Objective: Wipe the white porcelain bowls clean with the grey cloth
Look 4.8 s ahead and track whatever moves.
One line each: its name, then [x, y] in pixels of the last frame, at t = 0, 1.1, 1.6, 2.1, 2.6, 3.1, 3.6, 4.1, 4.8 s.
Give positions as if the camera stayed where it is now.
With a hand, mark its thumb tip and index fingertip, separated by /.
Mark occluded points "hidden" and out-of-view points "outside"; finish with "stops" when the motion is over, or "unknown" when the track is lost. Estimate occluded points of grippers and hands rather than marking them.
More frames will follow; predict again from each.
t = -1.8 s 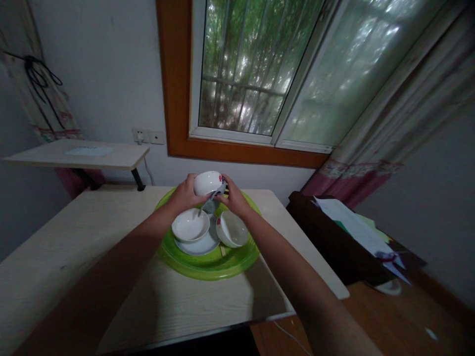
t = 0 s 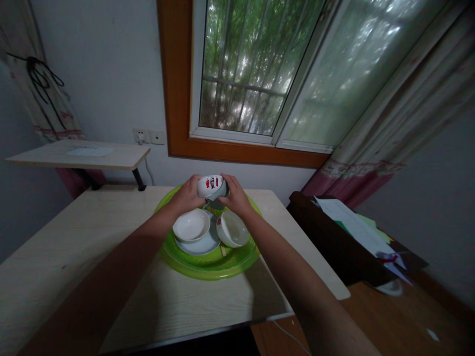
grey cloth: [220, 194] [217, 200] stops

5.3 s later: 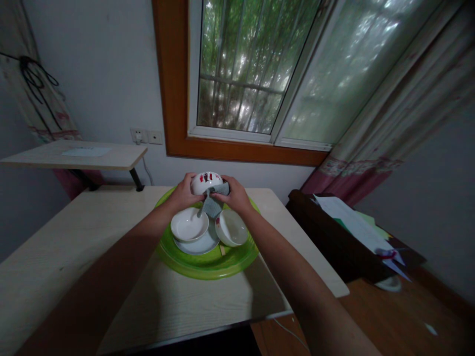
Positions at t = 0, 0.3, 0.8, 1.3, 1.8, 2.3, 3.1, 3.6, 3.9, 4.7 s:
grey cloth: [214, 200] [214, 200] [214, 199] [214, 197] [210, 189] [213, 193] [213, 184] [209, 199] [209, 200] [211, 202]
right hand: [212, 196]/[219, 177] [212, 196]/[219, 179] [214, 194]/[220, 175] [220, 187]/[227, 177] [216, 192]/[211, 184] [221, 185]/[217, 179] [215, 191]/[214, 177] [213, 192]/[218, 190] [213, 194]/[221, 184] [212, 195]/[223, 180]

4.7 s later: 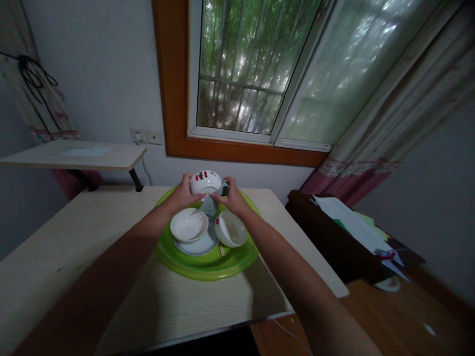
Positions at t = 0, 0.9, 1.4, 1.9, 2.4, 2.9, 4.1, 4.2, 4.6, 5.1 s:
grey cloth: [211, 203] [213, 203] [211, 202] [213, 202] [217, 194] [216, 193] [209, 180] [215, 187] [207, 180] [220, 190]
right hand: [212, 196]/[223, 180] [212, 196]/[223, 178] [215, 192]/[223, 179] [213, 196]/[223, 177] [214, 200]/[217, 180] [220, 187]/[217, 177] [215, 193]/[208, 179] [218, 190]/[213, 176] [214, 196]/[205, 182] [215, 191]/[217, 179]

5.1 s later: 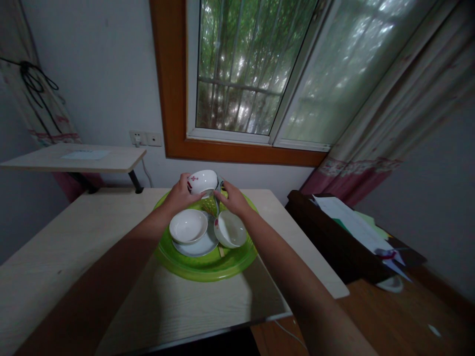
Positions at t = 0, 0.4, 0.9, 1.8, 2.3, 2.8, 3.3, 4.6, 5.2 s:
grey cloth: [219, 191] [223, 189] [217, 189] [215, 188] [213, 189] [213, 190] [210, 187] [208, 185] [216, 184]
left hand: [204, 194]/[192, 177] [204, 196]/[192, 178] [202, 200]/[200, 183] [201, 197]/[201, 180] [200, 197]/[202, 182] [201, 199]/[202, 187] [202, 200]/[198, 186] stops

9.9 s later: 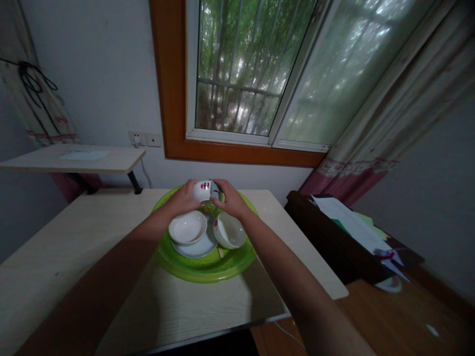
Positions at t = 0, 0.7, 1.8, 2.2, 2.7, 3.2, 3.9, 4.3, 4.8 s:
left hand: [203, 203]/[200, 188] [205, 200]/[197, 183] [203, 197]/[194, 180] [203, 199]/[195, 182] [202, 197]/[193, 181] [203, 197]/[192, 180] [203, 202]/[199, 183] [203, 202]/[199, 186] [205, 199]/[196, 181]
right hand: [213, 198]/[212, 181] [213, 196]/[214, 179] [216, 193]/[216, 176] [217, 191]/[216, 178] [216, 192]/[216, 177] [211, 198]/[218, 177] [211, 200]/[214, 177] [210, 203]/[203, 184] [211, 198]/[219, 176]

